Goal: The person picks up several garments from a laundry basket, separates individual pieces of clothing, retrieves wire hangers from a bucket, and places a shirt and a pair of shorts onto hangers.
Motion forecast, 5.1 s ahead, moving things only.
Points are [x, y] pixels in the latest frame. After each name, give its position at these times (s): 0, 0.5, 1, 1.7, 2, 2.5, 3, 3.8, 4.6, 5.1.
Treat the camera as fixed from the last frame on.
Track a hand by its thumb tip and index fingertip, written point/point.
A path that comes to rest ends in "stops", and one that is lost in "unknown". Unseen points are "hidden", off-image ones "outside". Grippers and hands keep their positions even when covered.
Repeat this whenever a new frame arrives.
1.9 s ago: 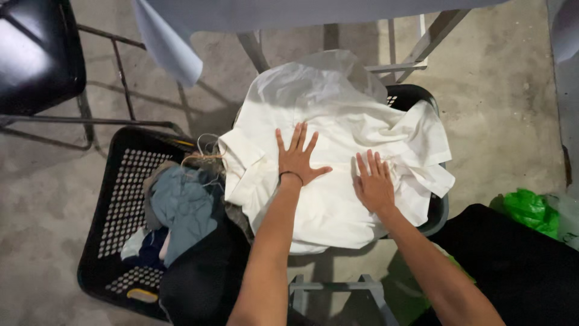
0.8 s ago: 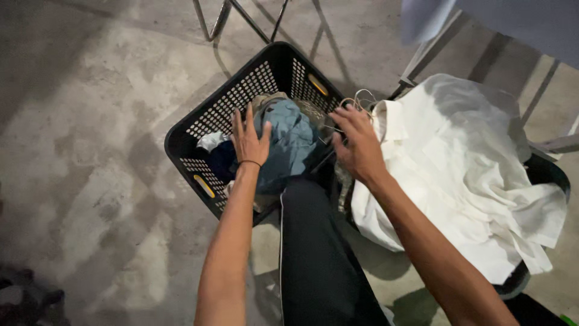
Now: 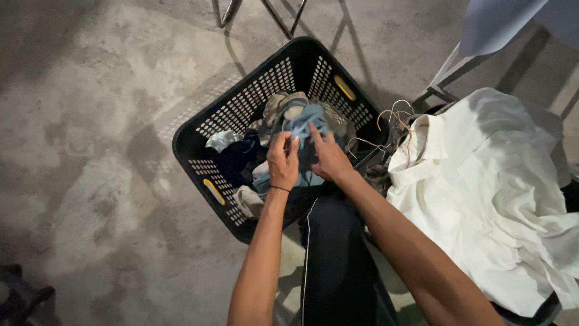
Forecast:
blue-gray shirt: [304, 136] [306, 133] [365, 109] [534, 135] [560, 170] [512, 212] [523, 223] [523, 223] [512, 225] [490, 213]
beige garment: [280, 106] [280, 106] [280, 106] [362, 153] [370, 156] [411, 165] [388, 154] [309, 125] [303, 147] [303, 147]
left hand: [295, 140]/[291, 139] [306, 166]/[294, 138] [330, 123]/[326, 70] [407, 205]/[414, 120] [473, 238]/[504, 147] [493, 202]/[507, 183] [437, 175]/[448, 140] [298, 137]/[275, 110] [481, 173]/[476, 140] [458, 223]/[461, 211]
right hand: [315, 166]/[314, 131] [328, 128]/[316, 111] [367, 178]/[423, 95] outside/[555, 132] outside outside [479, 201]/[499, 175] [327, 140]/[330, 108] [515, 197]/[522, 184] [469, 227]/[473, 222]

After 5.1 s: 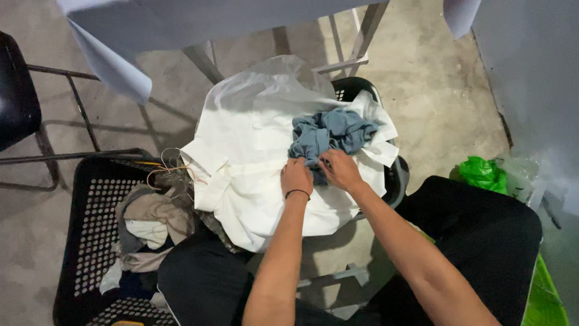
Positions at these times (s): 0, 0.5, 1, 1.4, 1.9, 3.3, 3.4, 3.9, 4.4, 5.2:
blue-gray shirt: [330, 138] [321, 149] [304, 157] [289, 156] [315, 153] [295, 152] [302, 153] [312, 159] [315, 175] [312, 173]
left hand: [309, 169]/[304, 159] [280, 153]/[275, 155] [274, 145]/[277, 158] [224, 141]/[230, 137] [306, 154]/[295, 159] [235, 129]/[237, 130] [250, 137]/[213, 125] [290, 158]/[300, 148] [332, 204]/[298, 151] [295, 160]/[301, 170]
right hand: [318, 165]/[319, 158] [319, 152]/[321, 137] [294, 182]/[297, 149] [331, 153]/[341, 149] [317, 177]/[313, 166] [334, 149]/[340, 152] [338, 145]/[342, 152] [325, 163]/[325, 134] [337, 149]/[330, 161] [333, 167]/[331, 163]

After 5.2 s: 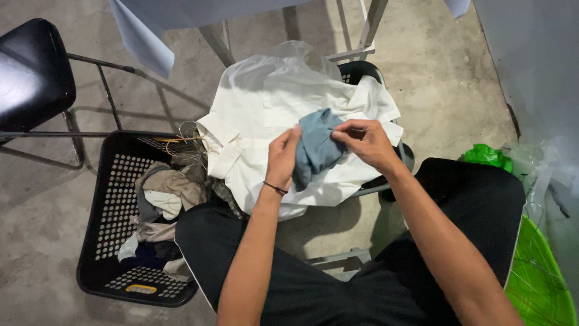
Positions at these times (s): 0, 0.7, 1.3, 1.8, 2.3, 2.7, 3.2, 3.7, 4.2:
blue-gray shirt: [318, 145] [320, 147] [319, 151] [302, 123] [304, 130] [305, 145] [317, 152] [307, 142] [322, 144]
left hand: [301, 128]/[307, 138] [273, 134]/[279, 130] [278, 156]/[271, 148] [237, 146]/[236, 102] [298, 140]/[306, 139] [316, 164]/[323, 139] [314, 129]/[311, 128] [261, 115]/[256, 127] [304, 145]/[308, 135]
right hand: [337, 136]/[335, 134] [368, 138]/[371, 123] [372, 138]/[365, 137] [391, 125]/[371, 90] [323, 150]/[312, 130] [331, 197]/[327, 193] [326, 144]/[334, 126] [357, 115]/[352, 123] [360, 116]/[349, 122]

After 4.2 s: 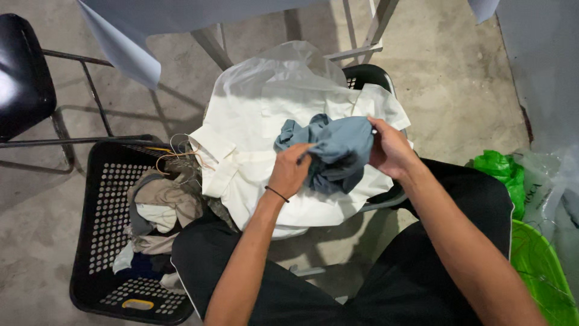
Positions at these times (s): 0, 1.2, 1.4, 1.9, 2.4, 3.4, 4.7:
blue-gray shirt: [330, 151] [325, 155] [327, 158] [328, 138] [331, 137] [329, 130] [323, 133]
left hand: [311, 154]/[315, 143] [308, 148]/[311, 138] [311, 155]/[316, 137] [266, 120]/[261, 111] [242, 125]/[228, 125] [312, 152]/[313, 146] [314, 160]/[319, 143]
right hand: [371, 120]/[359, 127] [349, 144]/[362, 113] [349, 145]/[336, 130] [396, 111]/[394, 100] [405, 105]/[393, 110] [357, 159]/[353, 155] [340, 163]/[340, 144]

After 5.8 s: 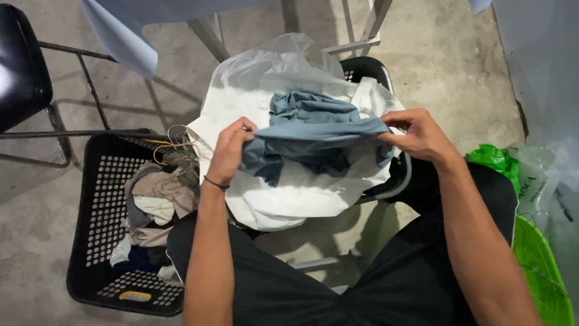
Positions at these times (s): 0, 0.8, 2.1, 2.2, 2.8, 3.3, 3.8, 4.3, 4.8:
blue-gray shirt: [312, 136] [328, 130] [321, 132] [323, 129] [298, 122] stops
left hand: [253, 128]/[260, 136] [284, 152]/[282, 140] [274, 137]/[260, 125] [275, 135]/[261, 119] [452, 123]/[458, 91] [534, 223]/[536, 204] [467, 259]/[467, 247] [445, 264]/[446, 256] [462, 241]/[482, 230]
right hand: [378, 135]/[373, 128] [397, 137]/[376, 121] [375, 131]/[373, 115] [375, 134]/[372, 115] [527, 153]/[534, 134] [543, 262]/[551, 253] [436, 283]/[439, 276] [402, 286]/[410, 284] [489, 273]/[501, 272]

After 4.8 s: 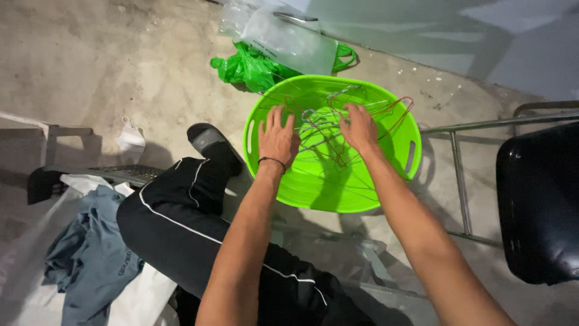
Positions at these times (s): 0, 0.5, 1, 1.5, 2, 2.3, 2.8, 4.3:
pale wire hanger: hidden [331, 124] [322, 127] [317, 118] [320, 98] [326, 92] [330, 97] [366, 91]
gray wire hanger: hidden hidden hidden [310, 107] [331, 57] [331, 54] [322, 112] [303, 67]
left hand: [295, 138]/[291, 116] [282, 132]/[274, 105] [282, 149]/[261, 102] [297, 107]/[281, 73] [264, 119]/[264, 115] [281, 123]/[277, 95] [299, 113]/[288, 81] [292, 80]/[294, 79]
right hand: [341, 119]/[345, 108] [343, 112]/[345, 107] [346, 113]/[346, 112] [358, 109]/[358, 106] [375, 96]/[375, 93] [378, 94]/[377, 90] [366, 107]/[367, 105] [348, 95]/[330, 113]

